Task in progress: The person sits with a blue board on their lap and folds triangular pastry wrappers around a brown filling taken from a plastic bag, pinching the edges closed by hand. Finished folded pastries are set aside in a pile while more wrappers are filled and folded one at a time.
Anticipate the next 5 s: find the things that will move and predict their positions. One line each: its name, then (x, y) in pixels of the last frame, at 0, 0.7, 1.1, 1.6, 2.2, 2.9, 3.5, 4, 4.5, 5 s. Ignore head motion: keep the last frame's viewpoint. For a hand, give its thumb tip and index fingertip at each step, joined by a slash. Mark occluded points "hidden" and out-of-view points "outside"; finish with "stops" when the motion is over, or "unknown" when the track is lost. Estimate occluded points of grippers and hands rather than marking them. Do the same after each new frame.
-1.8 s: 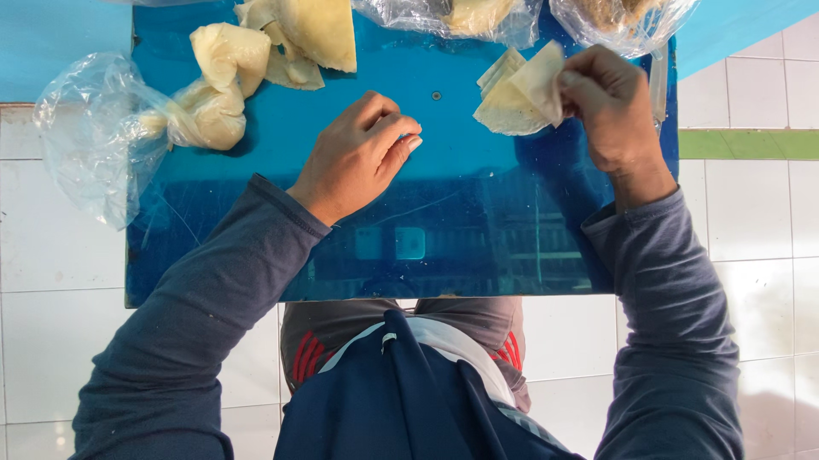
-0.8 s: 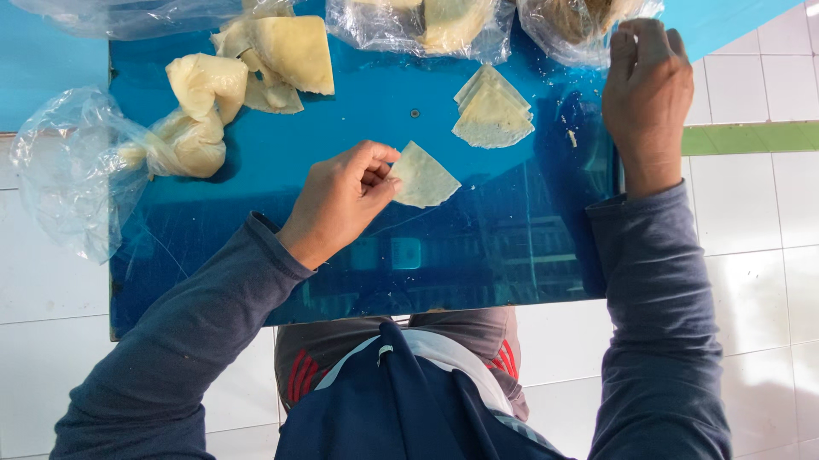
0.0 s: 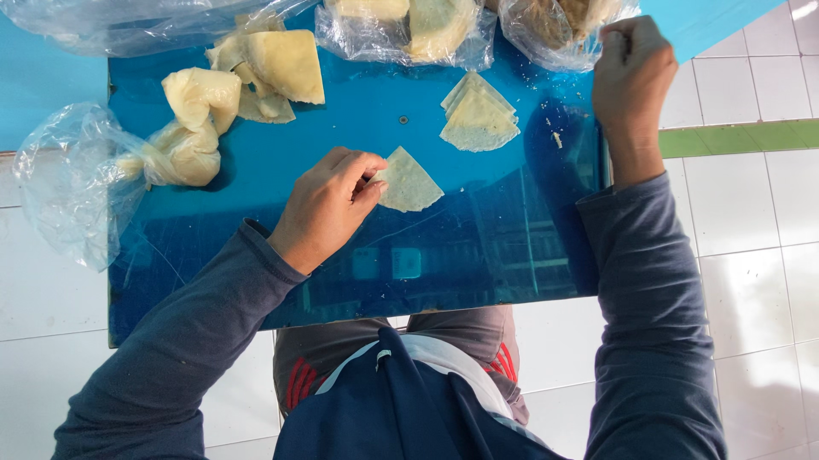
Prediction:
triangular pastry wrapper: (407, 183) (404, 185) (405, 183) (405, 183) (405, 182) (407, 182) (401, 179) (402, 178) (402, 171) (399, 167)
small clear plastic spoon: hidden (448, 162) (426, 176) (425, 186) hidden hidden hidden hidden hidden hidden
left hand: (383, 187)/(379, 168) (378, 181)/(370, 163) (378, 184)/(369, 172) (379, 182)/(369, 172) (380, 175)/(374, 166) (392, 191)/(389, 179) (395, 193)/(393, 176) (398, 207)/(399, 195) (394, 192)/(401, 163) (395, 169)/(383, 161)
right hand: (620, 22)/(605, 24) (488, 153)/(475, 155) (456, 179)/(448, 170) (461, 188)/(442, 179) (640, 34)/(631, 21) (443, 202)/(429, 184) (413, 203)/(408, 181) (419, 224)/(406, 192) (414, 178)/(411, 167) (404, 190)/(405, 178)

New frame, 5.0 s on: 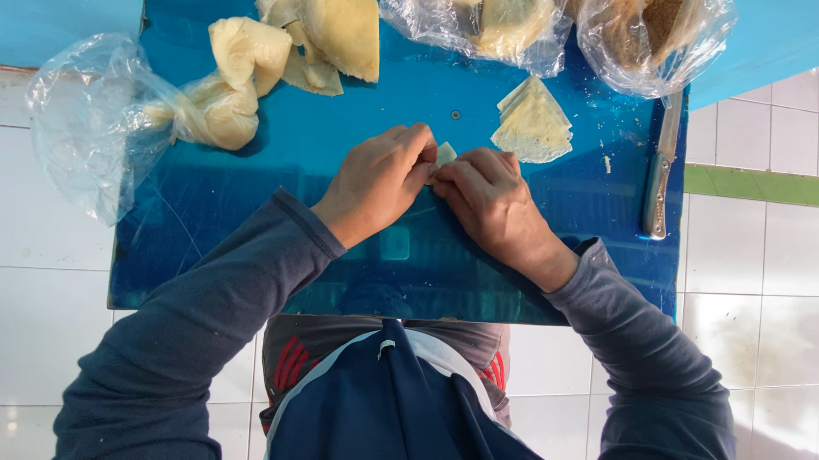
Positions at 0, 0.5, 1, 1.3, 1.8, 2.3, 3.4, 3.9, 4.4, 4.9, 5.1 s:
triangular pastry wrapper: (440, 165) (441, 163) (440, 155) (440, 155) (438, 137) (436, 129) hidden hidden hidden hidden hidden
triangular pastry wrapper: hidden hidden hidden hidden hidden hidden (534, 130) (534, 130) (529, 110) (573, 99) (572, 100)
left hand: (434, 165)/(424, 156) (435, 174)/(425, 165) (435, 160)/(420, 154) (433, 166)/(423, 154) (419, 144)/(426, 120) (426, 136)/(427, 124) (441, 127)/(426, 117) (437, 143)/(433, 127) (432, 155)/(431, 141) (432, 160)/(431, 145) (432, 162)/(432, 146)
right hand: (441, 190)/(445, 178) (439, 187)/(446, 175) (446, 179)/(450, 167) (447, 165)/(449, 151) (439, 164)/(449, 114) (447, 138)/(451, 116) (395, 269)/(389, 257) (507, 380)/(495, 352) (529, 150)/(536, 147) (606, 87)/(601, 84) (597, 88)/(593, 91)

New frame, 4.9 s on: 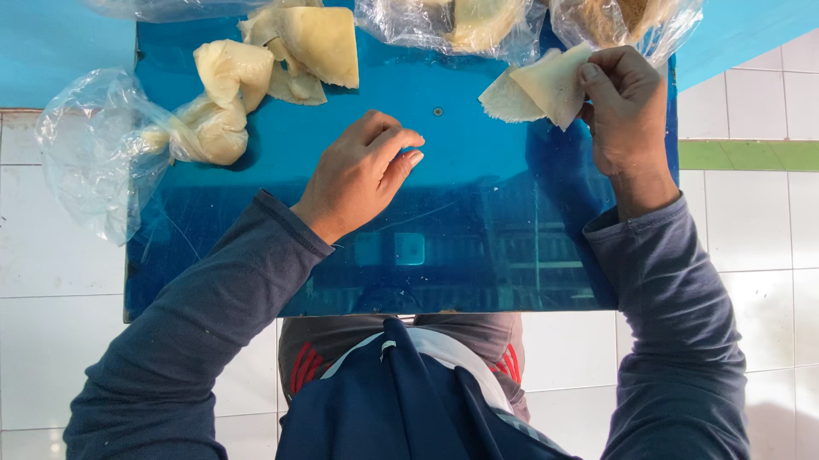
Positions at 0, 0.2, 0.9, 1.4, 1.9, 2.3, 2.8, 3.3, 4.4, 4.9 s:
triangular pastry wrapper: (555, 84) (553, 86) (508, 100) (574, 83) (437, 178) (447, 187) stops
left hand: (419, 157)/(416, 143) (419, 159)/(416, 144) (481, 162)/(477, 117) (478, 157)/(477, 110) (415, 172)/(415, 158) (416, 188)/(412, 164) (411, 182)/(405, 160) (411, 182)/(406, 163) stops
right hand: (587, 69)/(582, 66) (577, 71)/(573, 75) (518, 110)/(521, 103) (598, 61)/(596, 56) (453, 212)/(444, 195) (655, 46)/(667, 38) (670, 36)/(668, 24) (649, 34)/(644, 31) (504, 177)/(497, 171) (509, 200)/(492, 187)

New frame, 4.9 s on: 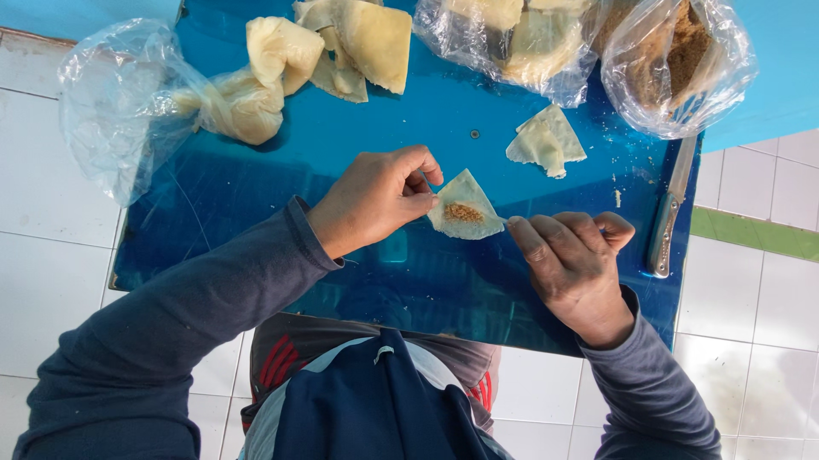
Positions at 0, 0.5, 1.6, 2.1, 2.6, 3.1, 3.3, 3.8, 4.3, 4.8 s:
triangular pastry wrapper: (463, 210) (463, 210) (468, 207) (464, 205) (462, 201) (465, 194) (462, 198) (463, 195) (462, 189) (463, 184)
small clear plastic spoon: (491, 220) (581, 183) hidden hidden hidden hidden hidden hidden hidden hidden
left hand: (435, 200)/(433, 183) (438, 199)/(433, 183) (453, 218)/(454, 195) (455, 221)/(457, 198) (451, 230)/(450, 218) (456, 226)/(457, 209) (453, 234)/(454, 214) (456, 201)/(448, 186) (451, 212)/(447, 200) (457, 194)/(447, 186)
right hand: (525, 235)/(513, 221) (626, 204)/(617, 199) (497, 238)/(490, 215) (475, 228)/(475, 210) (466, 246)/(463, 220) (469, 242)/(470, 217) (475, 219)/(472, 207) (471, 211)/(470, 200) (463, 213)/(465, 201) (465, 200)/(468, 191)

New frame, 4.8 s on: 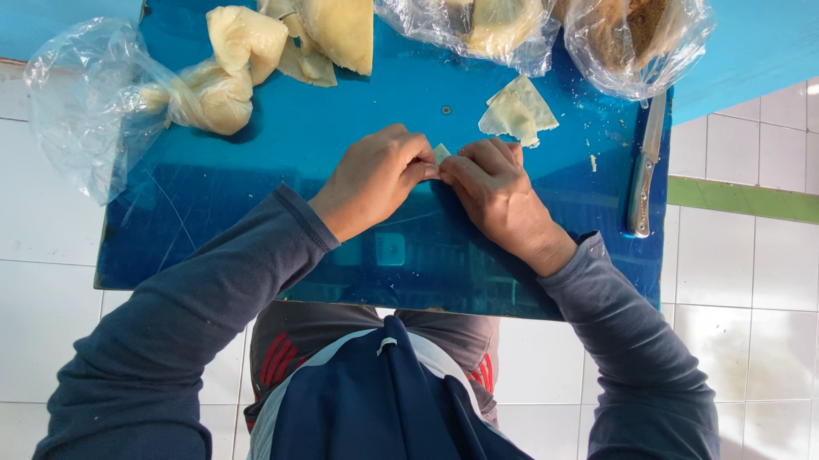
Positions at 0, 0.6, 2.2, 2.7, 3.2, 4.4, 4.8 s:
triangular pastry wrapper: (440, 161) (441, 159) (469, 117) hidden hidden hidden hidden
triangular pastry wrapper: (513, 114) (513, 114) (513, 114) (513, 114) (513, 114) (539, 108) (439, 167)
left hand: (436, 171)/(425, 164) (432, 165)/(423, 160) (414, 96)/(410, 89) unknown
right hand: (444, 177)/(446, 167) (443, 174)/(448, 154) (475, 124)/(481, 121) (389, 300)/(388, 290) (409, 337)/(400, 309) (554, 93)/(551, 89) (468, 175)/(466, 168)

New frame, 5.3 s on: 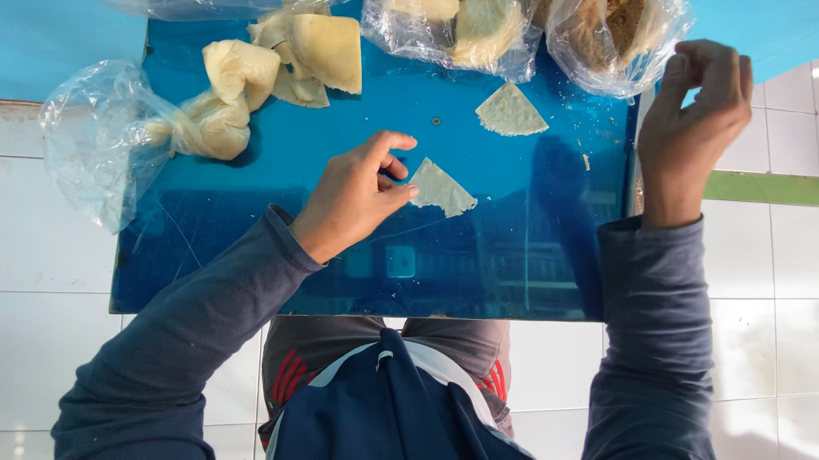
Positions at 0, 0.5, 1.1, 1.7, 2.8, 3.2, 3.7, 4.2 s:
small clear plastic spoon: hidden hidden hidden (536, 109) (446, 191) hidden hidden hidden
left hand: (414, 192)/(409, 146) (405, 179)/(403, 156) (400, 181)/(395, 158) (399, 184)/(394, 163) (399, 176)/(398, 161) (403, 175)/(400, 158) (409, 185)/(406, 153) (419, 183)/(425, 152)
right hand: (682, 67)/(676, 58) (624, 74)/(630, 64) (658, 66)/(646, 61) (577, 123)/(562, 118) (474, 207)/(459, 189) (650, 126)/(642, 106) (573, 131)/(586, 102) (460, 206)/(458, 191)

